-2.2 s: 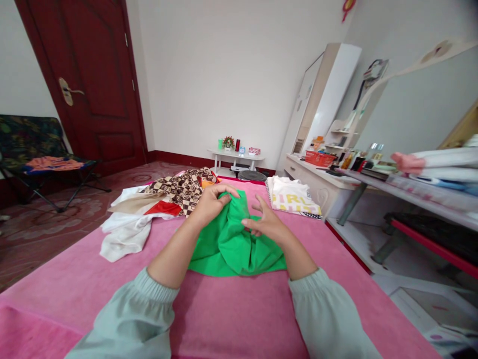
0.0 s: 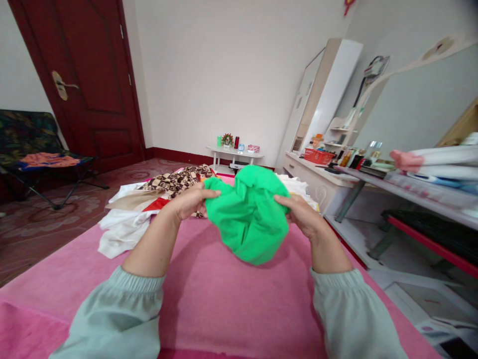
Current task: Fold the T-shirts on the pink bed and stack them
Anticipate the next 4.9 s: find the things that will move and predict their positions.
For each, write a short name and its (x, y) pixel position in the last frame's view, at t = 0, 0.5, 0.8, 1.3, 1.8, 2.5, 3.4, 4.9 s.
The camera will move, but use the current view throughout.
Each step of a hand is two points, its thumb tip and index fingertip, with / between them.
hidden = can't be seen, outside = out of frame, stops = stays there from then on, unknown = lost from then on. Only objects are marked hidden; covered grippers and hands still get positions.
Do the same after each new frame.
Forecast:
green T-shirt: (250, 214) (243, 199) (243, 198) (242, 193) (241, 193) (245, 195) (240, 208) (242, 233)
left hand: (224, 194)/(223, 191) (223, 201)/(217, 187) (242, 222)/(241, 220) (248, 214)/(244, 205) (249, 221)/(251, 218) (212, 194)/(212, 186) (188, 196)/(196, 188) (233, 225)/(237, 218)
right hand: (274, 197)/(273, 202) (269, 206)/(276, 196) (251, 219)/(254, 217) (252, 206)/(258, 202) (249, 206)/(252, 208) (295, 198)/(293, 208) unknown

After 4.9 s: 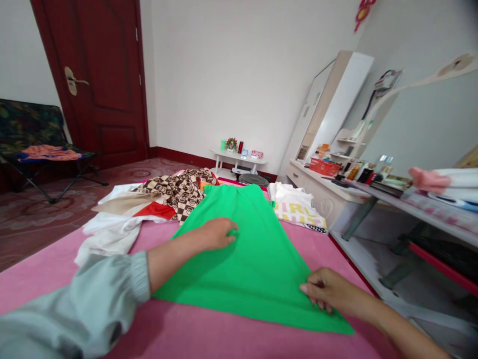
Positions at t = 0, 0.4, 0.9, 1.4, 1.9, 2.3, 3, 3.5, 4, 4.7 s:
left hand: (231, 239)/(236, 231) (243, 226)/(237, 215) unknown
right hand: (300, 289)/(314, 306) (282, 217)/(282, 217) (278, 196)/(279, 199) (272, 188)/(273, 192) (264, 213)/(265, 207) (259, 203)/(263, 197) (278, 221)/(287, 226) (288, 238)/(294, 244) (311, 253)/(319, 262) (303, 257)/(308, 254)

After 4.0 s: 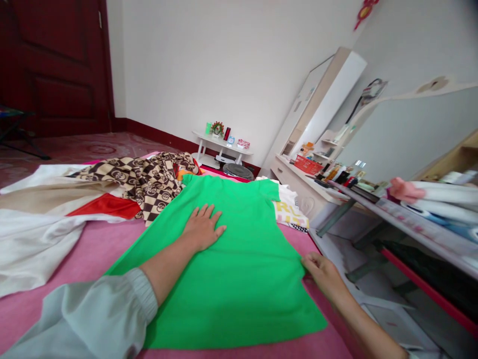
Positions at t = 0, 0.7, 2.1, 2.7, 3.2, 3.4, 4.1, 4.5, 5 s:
green T-shirt: (228, 249) (226, 250) (221, 242) (225, 247) (226, 250) (223, 252) (226, 245) (216, 234) (218, 235)
left hand: (226, 226)/(221, 213) (227, 227)/(221, 212) (210, 185)/(211, 181) (228, 215)/(225, 196) (235, 233)/(233, 233) (235, 235)/(232, 234) (235, 223)/(233, 220) (198, 166)/(201, 164) (215, 212)/(214, 199)
right hand: (299, 258)/(306, 268) (290, 263)/(295, 259) (227, 208)/(229, 202) (249, 199)/(249, 198) (239, 200)/(247, 190) (233, 200)/(243, 188) (259, 205)/(263, 206) (247, 183)/(251, 176) (219, 208)/(222, 201)

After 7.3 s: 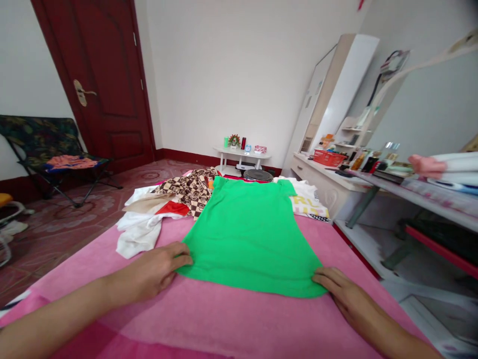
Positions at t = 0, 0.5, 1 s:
green T-shirt: (250, 231) (253, 239) (254, 246)
left hand: (173, 270)/(194, 266) (168, 267)/(179, 275) (196, 303)/(201, 298)
right hand: (330, 290)/(310, 283) (359, 303)/(346, 307) unknown

